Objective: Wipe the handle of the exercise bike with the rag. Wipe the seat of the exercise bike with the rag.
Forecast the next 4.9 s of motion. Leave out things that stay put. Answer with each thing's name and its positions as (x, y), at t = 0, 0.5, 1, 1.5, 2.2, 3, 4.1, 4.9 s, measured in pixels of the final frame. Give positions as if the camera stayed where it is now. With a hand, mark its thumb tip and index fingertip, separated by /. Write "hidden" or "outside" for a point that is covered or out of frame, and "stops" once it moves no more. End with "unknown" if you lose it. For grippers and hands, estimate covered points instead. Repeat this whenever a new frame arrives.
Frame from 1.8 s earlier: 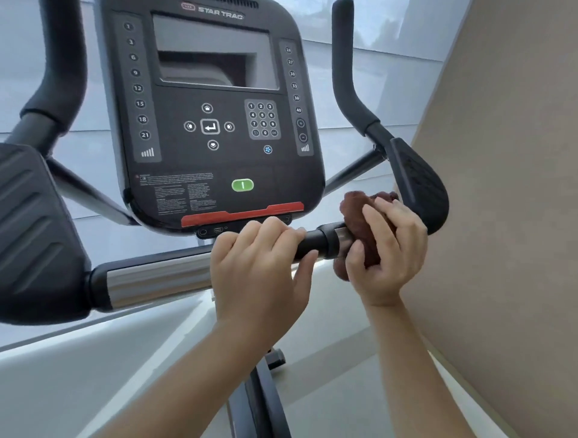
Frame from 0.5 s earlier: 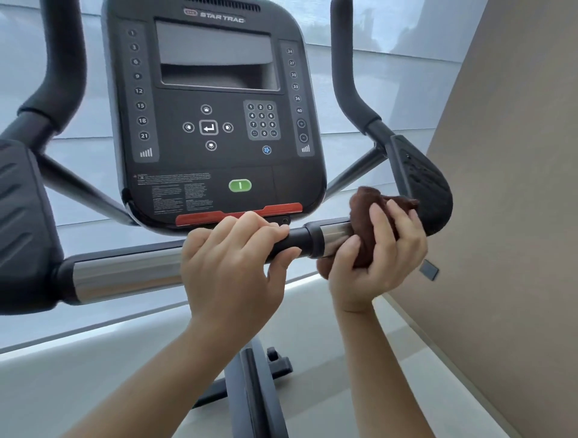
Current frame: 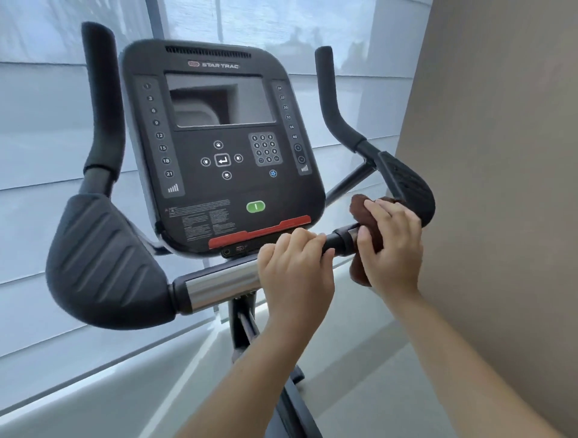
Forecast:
brown rag: (367, 230) (298, 262) (300, 304) outside hidden hidden outside (518, 197)
left hand: (327, 252)/(323, 245) (266, 306)/(269, 273) (254, 354)/(259, 331) outside unknown
right hand: (367, 224)/(368, 202) (291, 250)/(292, 224) (292, 289)/(295, 252) outside unknown

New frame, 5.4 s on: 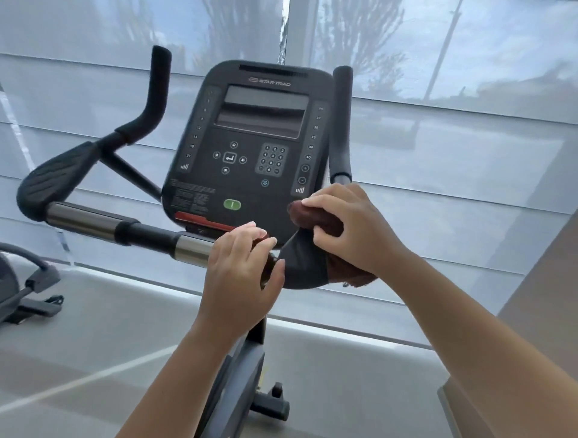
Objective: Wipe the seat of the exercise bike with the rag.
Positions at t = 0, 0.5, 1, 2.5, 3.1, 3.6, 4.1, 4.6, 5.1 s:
brown rag: (329, 229) (315, 263) (311, 274) (314, 227) (311, 258) (341, 210) (351, 196) (354, 259) (363, 219)
left hand: (277, 254)/(267, 243) (280, 269)/(272, 251) (275, 275)/(264, 254) (277, 277)/(264, 256) (277, 277)/(265, 253) (277, 274)/(269, 252) (278, 272)/(269, 252) (279, 271)/(270, 252) (281, 266)/(269, 252)
right hand: (314, 227)/(302, 202) (301, 255)/(298, 233) (304, 268)/(288, 242) (294, 230)/(299, 202) (287, 257)/(289, 228) (321, 211)/(318, 188) (330, 193)/(327, 174) (335, 242)/(348, 221) (359, 208)/(360, 198)

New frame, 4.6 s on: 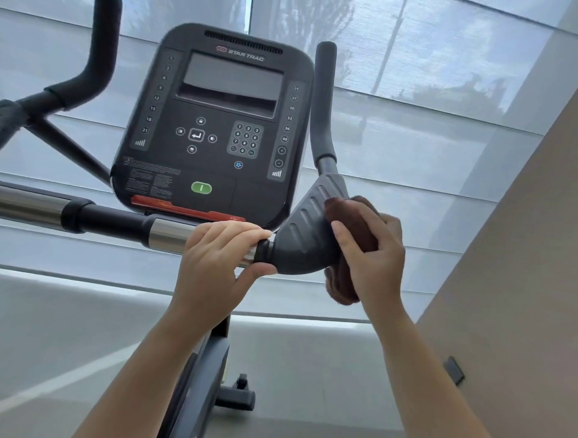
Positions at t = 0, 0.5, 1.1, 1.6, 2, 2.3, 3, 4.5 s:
brown rag: (352, 239) (354, 200) (337, 259) (354, 277) (359, 226) (368, 196) (339, 109) (341, 92)
left hand: (277, 255)/(260, 236) (282, 248)/(259, 236) (272, 262)/(259, 239) (293, 265)/(265, 239) (316, 252)/(288, 219) (324, 208)/(322, 183) (339, 183)/(335, 136) (336, 178)/(327, 145)
right hand: (331, 223)/(346, 200) (350, 189)/(350, 179) (319, 238)/(344, 220) (334, 261)/(361, 229) (339, 213)/(354, 183) (347, 189)/(361, 158) (323, 105)/(328, 86) (333, 79)/(340, 66)

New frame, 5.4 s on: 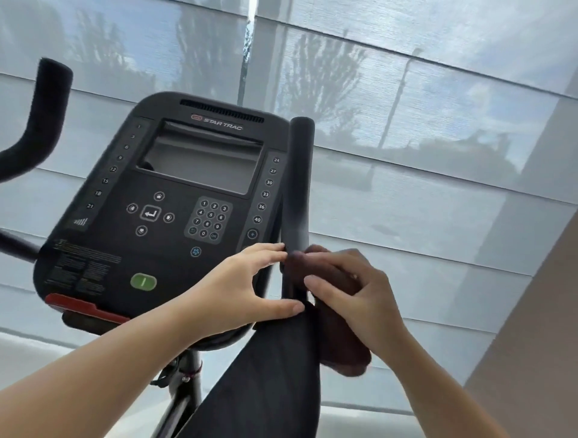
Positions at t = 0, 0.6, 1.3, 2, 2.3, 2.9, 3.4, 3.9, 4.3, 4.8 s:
brown rag: (336, 303) (323, 224) (302, 150) (305, 226) (320, 270) (322, 317) (329, 428) outside hidden hidden
left hand: (305, 310)/(298, 247) (299, 302)/(295, 248) (299, 302)/(295, 249) (296, 307)/(294, 265) (284, 319)/(277, 272) (278, 421)/(285, 339) outside outside unknown
right hand: (300, 282)/(301, 256) (299, 222)/(291, 197) (282, 158)/(282, 134) (278, 232)/(269, 218) (282, 260)/(273, 239) (282, 296)/(273, 273) (280, 403)/(272, 364) outside unknown

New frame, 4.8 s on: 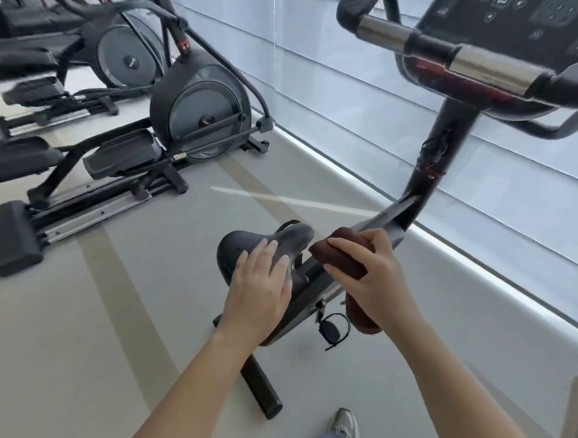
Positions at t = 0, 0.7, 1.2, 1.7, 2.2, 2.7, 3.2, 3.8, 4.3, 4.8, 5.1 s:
brown rag: (348, 269) (294, 235) (284, 236) (270, 229) (286, 226) (296, 227) (316, 222) (286, 244) (277, 283) (284, 258) (308, 257)
left hand: (282, 288)/(279, 262) (260, 257)/(247, 234) (253, 249)/(234, 236) (247, 252)/(234, 241) (246, 253)/(234, 240) (245, 253)/(235, 240) (242, 253)/(235, 241) (245, 253)/(237, 243) (241, 264)/(241, 233) (237, 277)/(252, 233) (236, 277)/(252, 234)
right hand: (326, 266)/(328, 240) (284, 234)/(286, 222) (270, 239)/(266, 229) (243, 228)/(234, 221) (277, 231)/(256, 221) (287, 231)/(265, 227) (305, 224)/(284, 216) (282, 253)/(281, 232) (269, 273)/(269, 248) (275, 255)/(283, 233) (308, 246)/(317, 224)

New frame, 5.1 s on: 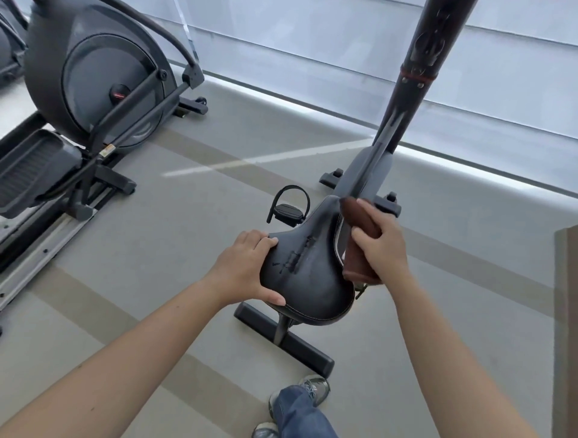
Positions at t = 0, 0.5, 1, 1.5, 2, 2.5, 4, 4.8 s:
brown rag: (359, 241) (365, 284) (351, 280) (317, 323) (318, 235) (312, 255) (336, 312) (289, 273)
left hand: (285, 301)/(274, 236) (285, 302)/(272, 238) (285, 299)/(274, 238) (278, 294)/(278, 240) (260, 282)/(282, 236) (263, 252)/(292, 222) (280, 229)/(326, 211) (292, 234)/(331, 212)
right hand: (354, 227)/(355, 196) (353, 280)/(342, 249) (341, 273)/(328, 243) (318, 308)/(348, 294) (310, 224)/(334, 203) (303, 240)/(321, 222) (349, 293)/(372, 288) (294, 265)/(316, 272)

